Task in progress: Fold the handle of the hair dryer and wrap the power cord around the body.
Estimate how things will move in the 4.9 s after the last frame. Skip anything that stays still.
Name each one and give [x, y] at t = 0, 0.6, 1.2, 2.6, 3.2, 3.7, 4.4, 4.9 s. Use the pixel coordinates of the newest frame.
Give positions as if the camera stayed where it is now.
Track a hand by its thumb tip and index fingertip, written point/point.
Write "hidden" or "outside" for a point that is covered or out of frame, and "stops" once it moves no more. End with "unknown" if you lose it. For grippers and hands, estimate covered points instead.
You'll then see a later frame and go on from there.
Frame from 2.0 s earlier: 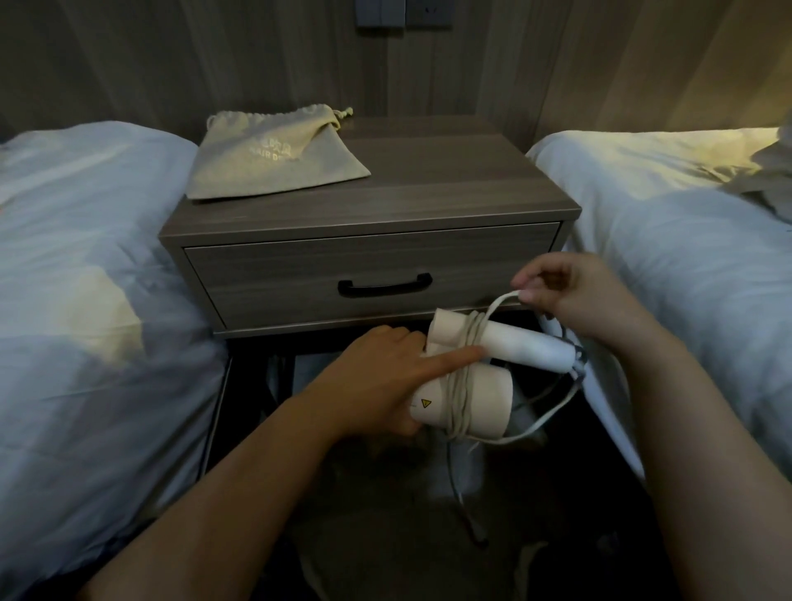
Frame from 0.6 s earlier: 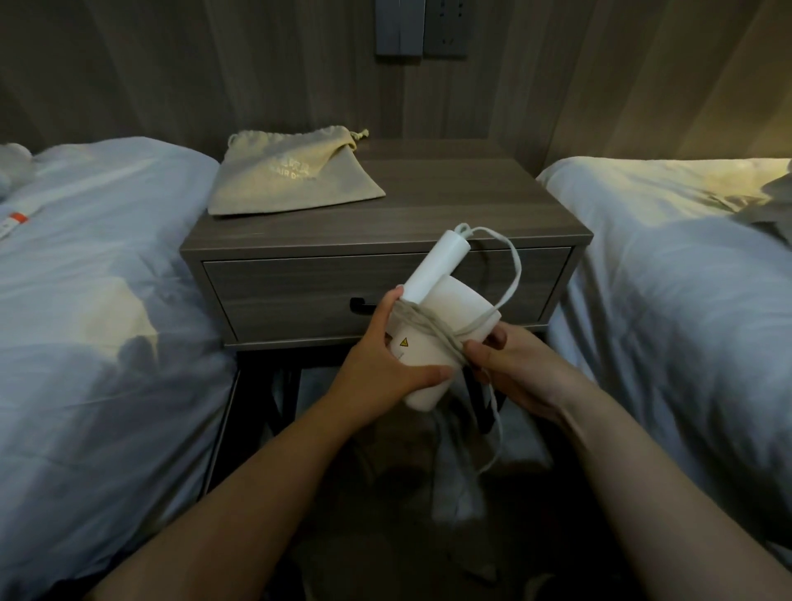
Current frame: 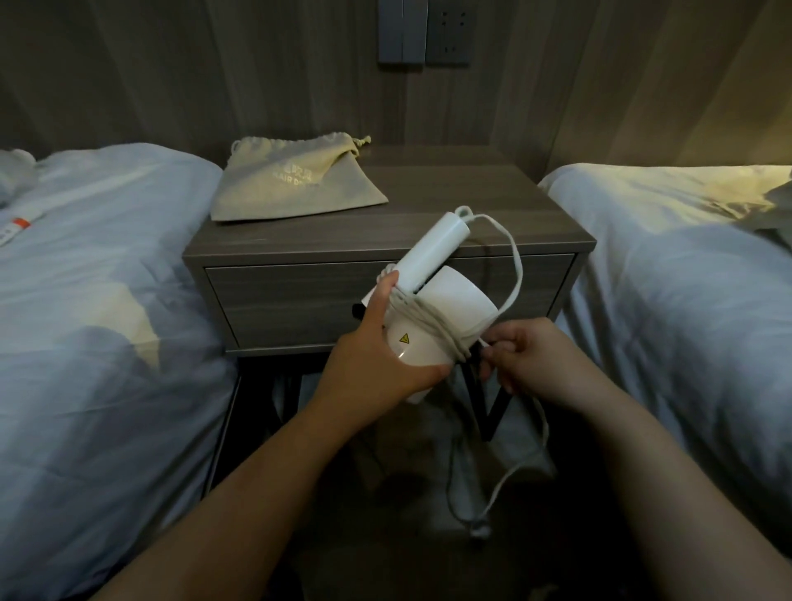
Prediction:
white hair dryer with cord: [431, 310] [418, 293] [428, 306] [486, 407] [494, 392] [462, 328] [447, 337] [437, 331]
left hand: [448, 364]/[395, 261] [440, 349]/[384, 250] [424, 368]/[411, 274] [441, 450]/[491, 371] [470, 452]/[495, 346] [466, 393]/[430, 280] [456, 362]/[423, 289] [450, 350]/[401, 270]
right hand: [482, 348]/[470, 356] [467, 359]/[486, 394] [496, 417]/[493, 432] [503, 346]/[554, 341] [541, 338]/[541, 329] [524, 345]/[486, 316] [474, 319]/[467, 330] [458, 341]/[443, 315]

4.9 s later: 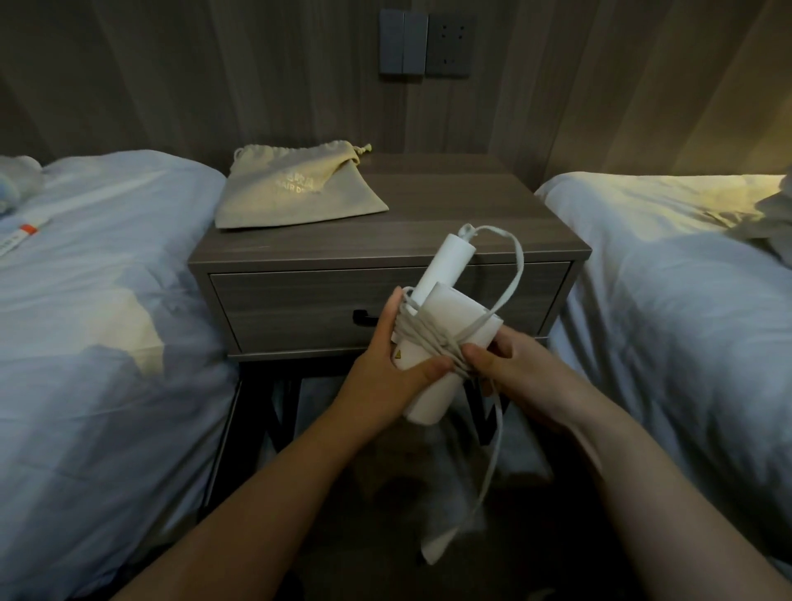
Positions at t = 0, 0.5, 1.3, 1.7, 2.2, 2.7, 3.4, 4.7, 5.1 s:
white hair dryer with cord: [437, 337] [448, 345] [406, 303] [421, 334] [432, 349] [445, 356] [450, 362] [441, 346] [434, 338]
left hand: [449, 356]/[401, 278] [465, 394]/[437, 307] [431, 354]/[379, 258] [431, 385]/[404, 285] [442, 398]/[421, 292] [433, 417]/[444, 322] [450, 421]/[438, 311] [441, 353]/[436, 323] [411, 334]/[432, 336]
right hand: [457, 348]/[443, 322] [466, 365]/[458, 351] [482, 371]/[447, 359] [477, 379]/[465, 378] [502, 315]/[486, 320] [486, 343]/[478, 341] [465, 363]/[451, 334] [518, 301]/[474, 327] [480, 335]/[468, 317]

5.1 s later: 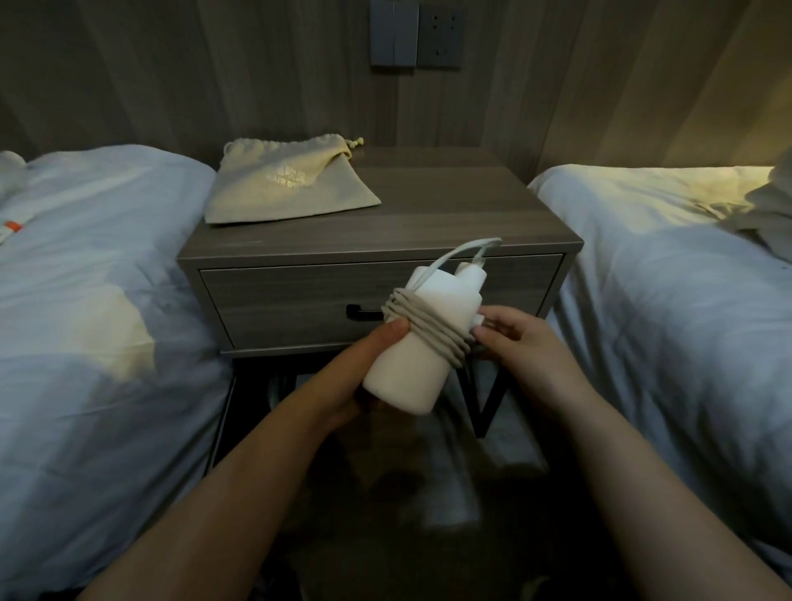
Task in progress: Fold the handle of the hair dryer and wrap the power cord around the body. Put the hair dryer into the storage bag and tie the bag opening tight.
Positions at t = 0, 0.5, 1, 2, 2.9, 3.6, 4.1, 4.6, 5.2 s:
white hair dryer with cord: [427, 332] [430, 333] [444, 329] [434, 175] [455, 164] [492, 177] [489, 177] [479, 184] [465, 194]
beige drawstring storage bag: [288, 180] [288, 180] [288, 180] [288, 180] [298, 172] [335, 201] [312, 182] [306, 183] [335, 144]
left hand: [403, 328]/[425, 330] [438, 341]/[419, 301] [460, 382]/[418, 269] [378, 183]/[347, 126] [355, 199]/[363, 194] [263, 190]/[258, 184] [375, 214]/[360, 211] [394, 172]/[383, 197] [435, 161]/[428, 166]
right hand: [473, 328]/[461, 310] [467, 318]/[453, 330] [469, 303]/[450, 310] [460, 153]/[454, 163] [482, 153]/[468, 157] [524, 160]/[509, 165] [519, 167]/[511, 169] [513, 167]/[492, 168] [492, 165]/[479, 181]

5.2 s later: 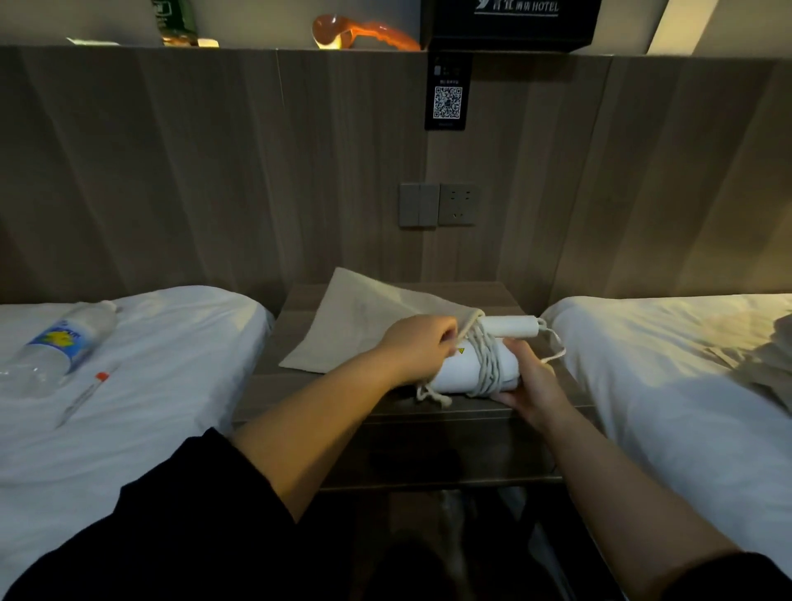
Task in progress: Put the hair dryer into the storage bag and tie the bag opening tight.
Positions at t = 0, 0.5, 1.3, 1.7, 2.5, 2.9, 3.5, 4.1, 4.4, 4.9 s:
white hair dryer with cord: [480, 359] [465, 336] [465, 352] [463, 355] [440, 349] [440, 348] [426, 366] [427, 368] [429, 369] [417, 358]
beige drawstring storage bag: [369, 322] [379, 322] [361, 353] [359, 345] [365, 328] [365, 327] [399, 323] [408, 330] [416, 329] [415, 325]
left hand: [452, 344]/[447, 346] [410, 357]/[402, 364] [442, 320]/[426, 321] [444, 310]/[440, 323] [442, 360]/[423, 318] [446, 361]/[420, 318] [445, 388]/[425, 318] [439, 381]/[419, 318] [435, 380]/[418, 320] [358, 336]/[352, 353]
right hand: [503, 341]/[493, 345] [492, 319]/[491, 329] [464, 339]/[466, 351] [461, 353]/[456, 350] [482, 385]/[471, 400] [462, 327]/[458, 322] [446, 358]/[445, 357] [456, 360]/[447, 362] [465, 361]/[461, 367] [478, 346]/[478, 368]

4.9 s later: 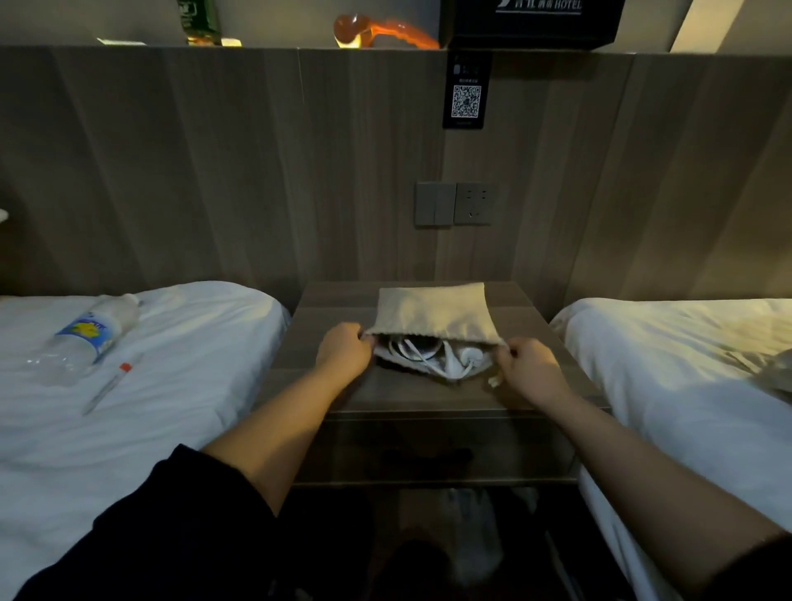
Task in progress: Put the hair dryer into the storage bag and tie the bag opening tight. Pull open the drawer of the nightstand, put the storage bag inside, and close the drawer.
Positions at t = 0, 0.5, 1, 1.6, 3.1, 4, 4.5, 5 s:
beige drawstring storage bag: [433, 322] [455, 281] [465, 284] [458, 310] [467, 295] [463, 325] [449, 341] [488, 367]
left hand: [375, 333]/[368, 349] [381, 172]/[371, 185] [347, 168]/[353, 163] [398, 197]/[407, 191] [396, 186]/[412, 206] [461, 266]/[457, 241] [442, 279]/[447, 280] [463, 313]/[472, 312]
right hand: [495, 345]/[494, 367] [539, 178]/[539, 188] [637, 150]/[624, 166] [483, 255]/[471, 200] [571, 177]/[568, 194] [477, 249]/[473, 261] [470, 332]/[465, 289] [514, 299]/[516, 306]

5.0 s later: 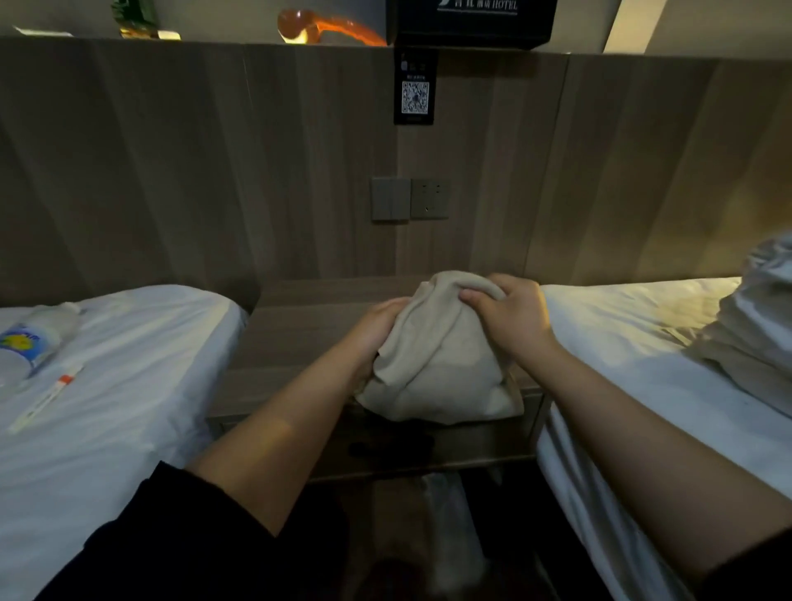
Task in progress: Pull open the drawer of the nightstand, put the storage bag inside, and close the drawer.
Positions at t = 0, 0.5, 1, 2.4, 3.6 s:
beige drawstring storage bag: [441, 353] [507, 476] [507, 469] [416, 471] hidden
wooden nightstand drawer with black handle: [384, 444] [392, 447] [387, 503] [409, 587] [398, 455]
left hand: [415, 302]/[424, 301] [387, 464]/[386, 460] [374, 435]/[381, 438] [384, 467]/[376, 439] [388, 432]/[383, 374]
right hand: [461, 286]/[464, 292] [511, 398]/[507, 392] [528, 374]/[520, 364] [455, 455]/[454, 425] [433, 436]/[430, 387]

